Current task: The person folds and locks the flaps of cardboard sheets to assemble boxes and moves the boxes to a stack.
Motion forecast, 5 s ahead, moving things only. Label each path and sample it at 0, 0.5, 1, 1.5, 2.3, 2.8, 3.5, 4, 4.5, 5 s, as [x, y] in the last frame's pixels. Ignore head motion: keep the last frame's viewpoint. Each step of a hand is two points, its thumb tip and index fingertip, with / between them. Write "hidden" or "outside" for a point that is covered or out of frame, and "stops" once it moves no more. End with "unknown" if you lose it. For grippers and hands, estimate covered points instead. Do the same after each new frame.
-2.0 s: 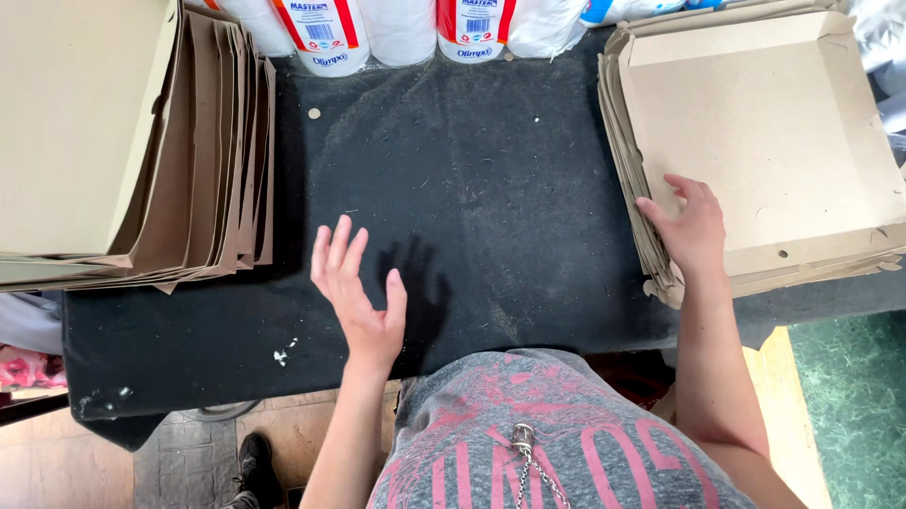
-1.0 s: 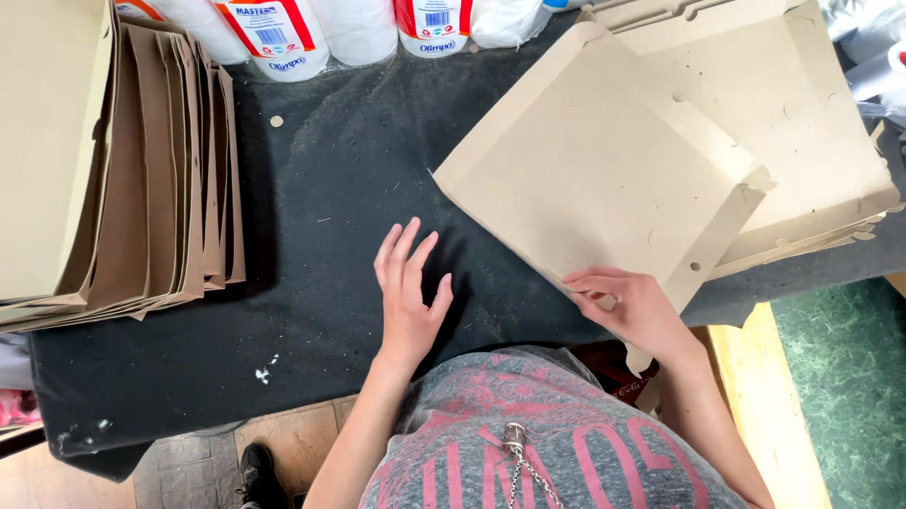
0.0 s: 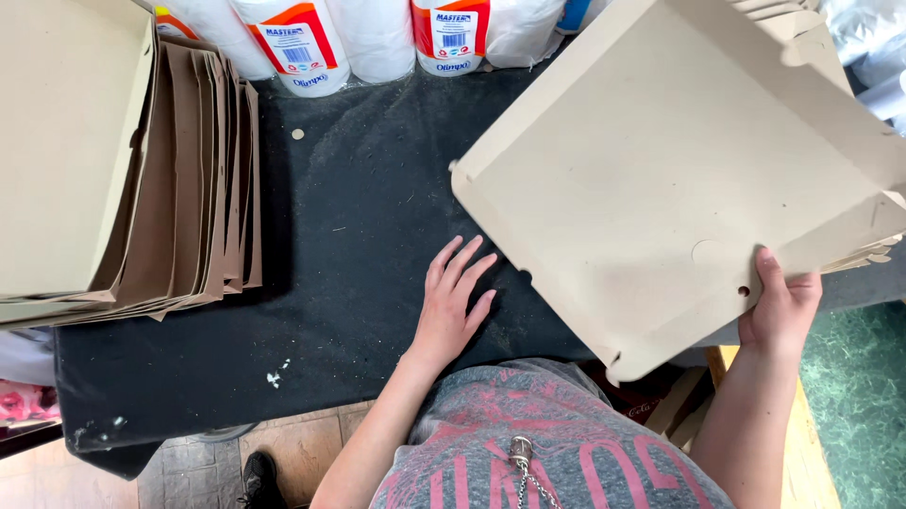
tan cardboard box blank: [677, 177] [490, 181] [469, 174] [467, 176] [466, 167] [462, 167] [460, 165] [457, 209] [439, 213] [441, 173]
left hand: [491, 289]/[497, 260] [468, 362]/[441, 308] [461, 292]/[451, 272] [496, 295]/[479, 261] [489, 260]/[476, 259] [490, 259]/[474, 261] [493, 267]/[478, 269] [407, 270]/[415, 261] [382, 292]/[373, 285] [469, 271]/[461, 270]
right hand: [754, 246]/[765, 265] [568, 265]/[571, 259] [512, 288]/[505, 273] [553, 308]/[532, 285] [615, 273]/[600, 255] [587, 259]/[590, 249] [572, 254]/[585, 249] [601, 253]/[601, 234] [581, 216]/[591, 183] [591, 268]/[572, 223]

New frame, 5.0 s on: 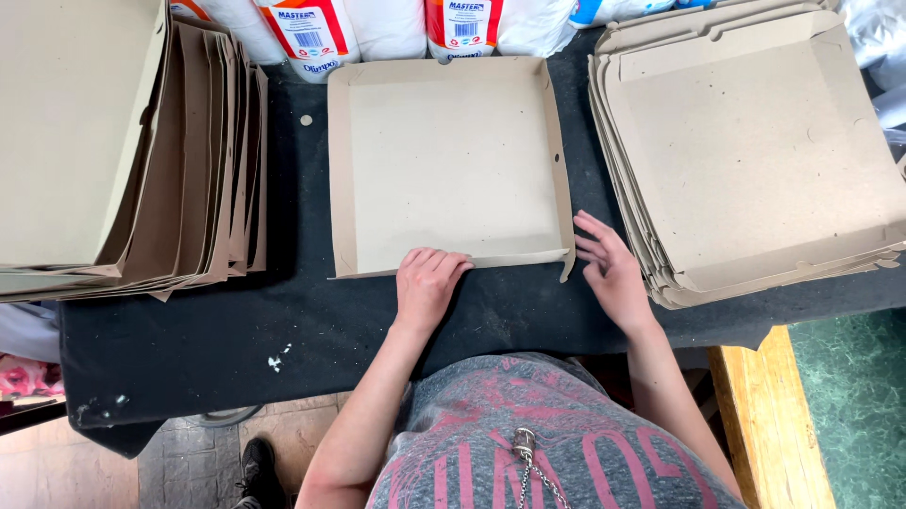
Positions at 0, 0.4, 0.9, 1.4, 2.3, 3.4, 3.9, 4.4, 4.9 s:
tan cardboard box blank: [449, 164] [450, 162] [450, 160] [449, 163] [451, 197] [453, 164] [450, 163] [449, 164] [458, 183]
left hand: [473, 264]/[465, 263] [473, 259]/[465, 260] [474, 258]/[466, 260] [476, 264]/[468, 266] [427, 299]/[422, 293] [482, 263]/[472, 262] [482, 262]/[474, 261] [484, 265]/[474, 265] [368, 247]/[375, 237]
right hand: [595, 264]/[578, 219] [574, 257]/[578, 247] [564, 254]/[568, 251] [562, 249]/[570, 245] [578, 205]/[591, 172] [573, 252]/[586, 231] [558, 251]/[565, 249] [557, 255]/[564, 255] [596, 238]/[608, 223]

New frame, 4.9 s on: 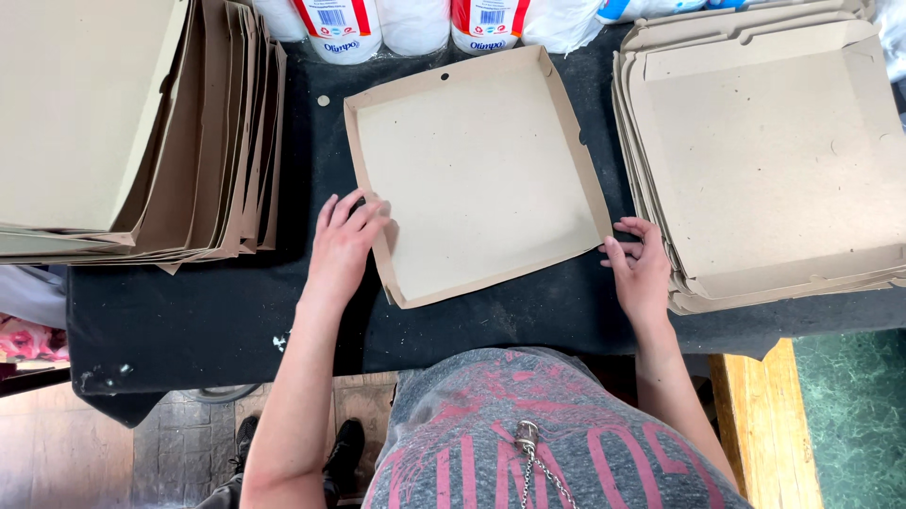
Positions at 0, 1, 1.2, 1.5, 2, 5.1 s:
tan cardboard box blank: [476, 175] [463, 161] [466, 162] [465, 161] [463, 161] [120, 85]
left hand: [381, 234]/[389, 224] [503, 265]/[492, 264] stops
right hand: [611, 240]/[624, 226] [572, 272]/[571, 267] [583, 273]/[586, 270] [576, 269]/[581, 267] [555, 264]/[560, 264] [685, 196]/[689, 177]

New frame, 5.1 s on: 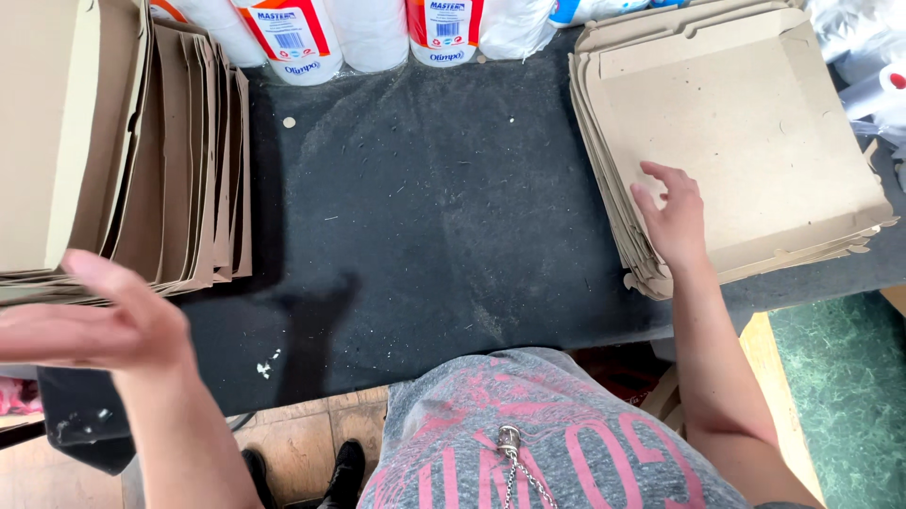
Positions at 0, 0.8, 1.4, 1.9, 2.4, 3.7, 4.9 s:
tan cardboard box blank: [736, 139] [748, 140] [638, 181] [614, 199] [586, 167] [452, 154] [453, 177]
right hand: [642, 185]/[644, 166] [649, 187]/[644, 173] [595, 266]/[584, 259] [684, 156]/[709, 124] [716, 101]/[718, 100] unknown

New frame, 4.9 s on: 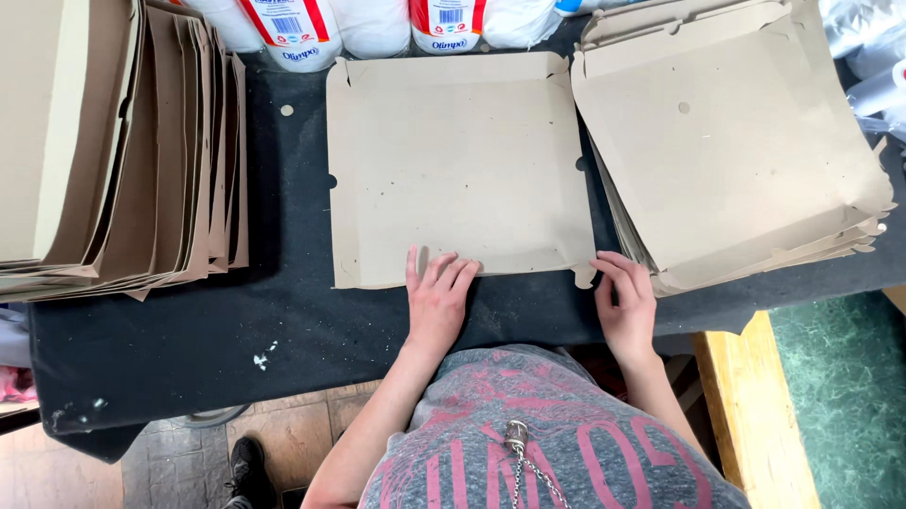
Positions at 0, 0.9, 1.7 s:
left hand: [467, 273]/[475, 267] [465, 271]/[476, 265] [324, 270]/[341, 238]
right hand: [618, 272]/[601, 254] [563, 268]/[570, 269] [608, 220]/[604, 199]

